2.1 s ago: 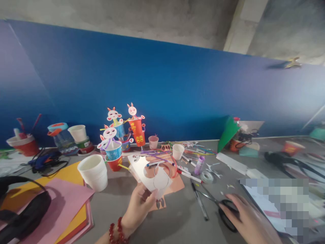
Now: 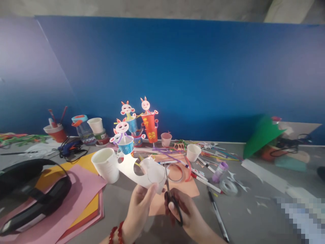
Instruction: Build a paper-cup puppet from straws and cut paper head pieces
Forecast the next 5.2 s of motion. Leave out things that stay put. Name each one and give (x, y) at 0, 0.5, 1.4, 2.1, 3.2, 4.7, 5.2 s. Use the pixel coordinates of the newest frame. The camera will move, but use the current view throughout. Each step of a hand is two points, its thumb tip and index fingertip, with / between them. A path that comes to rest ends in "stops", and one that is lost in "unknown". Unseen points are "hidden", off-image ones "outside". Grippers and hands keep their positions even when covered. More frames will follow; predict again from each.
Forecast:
white paper sheet with cut-out holes: (144, 176) (143, 176) (142, 176) (142, 176) (140, 173) hidden (154, 175)
black-handled scissors: (169, 194) (169, 194) (169, 194) (169, 193) (170, 193) (178, 182) (185, 175)
left hand: (158, 183)/(159, 182) (157, 184)/(158, 182) (156, 184)/(158, 179) (156, 183)/(158, 174) (154, 182)/(156, 178) unknown
right hand: (169, 203)/(169, 208) (168, 203)/(169, 210) (167, 201)/(170, 209) (168, 201)/(170, 211) (168, 198)/(172, 205) (172, 192)/(177, 186) (182, 176)/(178, 180)

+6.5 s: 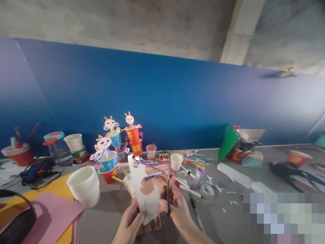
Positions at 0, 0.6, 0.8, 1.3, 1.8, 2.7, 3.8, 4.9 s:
white paper sheet with cut-out holes: (137, 189) (134, 190) (131, 190) (127, 191) (125, 190) (132, 190) (131, 190) (128, 193)
black-handled scissors: (169, 190) (158, 199) (158, 201) (151, 212) (151, 212) (160, 197) (157, 202) (152, 214)
right hand: (158, 203)/(163, 195) (151, 210)/(157, 206) (154, 209)/(155, 211) (150, 221)/(151, 225) (148, 223)/(152, 227) (156, 202)/(154, 207) (154, 208)/(154, 213) (149, 220)/(153, 227)

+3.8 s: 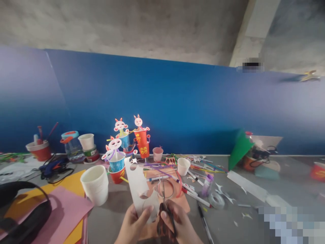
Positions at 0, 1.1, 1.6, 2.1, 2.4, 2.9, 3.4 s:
black-handled scissors: (165, 206) (160, 218) (160, 216) stops
left hand: (153, 207)/(154, 206) (149, 201)/(148, 200) stops
right hand: (162, 212)/(161, 217) (158, 223)/(160, 231) (155, 223)/(160, 231) (157, 222)/(161, 232) stops

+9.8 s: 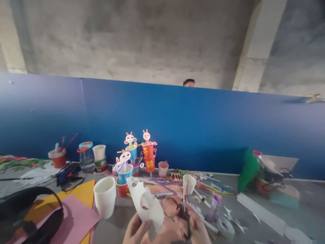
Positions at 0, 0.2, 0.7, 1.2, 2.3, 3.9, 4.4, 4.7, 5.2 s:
white paper sheet with cut-out holes: (145, 205) (149, 208) (152, 214) (143, 208) stops
black-handled scissors: (184, 207) (180, 213) (179, 220) (167, 236) stops
left hand: (152, 219)/(153, 214) (156, 223)/(157, 218) (160, 227)/(158, 226) (154, 216)/(152, 214) (154, 217)/(152, 213) (153, 215)/(152, 211) (153, 215)/(152, 212) stops
right hand: (174, 219)/(175, 216) (167, 226)/(171, 221) (167, 234)/(172, 227) outside outside outside outside stops

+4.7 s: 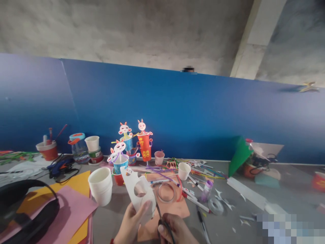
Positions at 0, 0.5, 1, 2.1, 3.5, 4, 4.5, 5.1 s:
black-handled scissors: (161, 220) (162, 219) (162, 219) (163, 219) (166, 218) (169, 220) stops
left hand: (150, 201)/(148, 198) (151, 201)/(148, 199) (150, 201)/(148, 199) (149, 201)/(148, 199) (150, 201)/(148, 200) (151, 202)/(149, 204) (151, 201)/(150, 203) (151, 202)/(150, 206)
right hand: (158, 226)/(161, 234) (159, 226)/(161, 234) (159, 227)/(162, 235) (162, 225)/(162, 234) (162, 226)/(169, 234) (166, 226)/(172, 236) (163, 231)/(173, 235) (167, 226)/(175, 234)

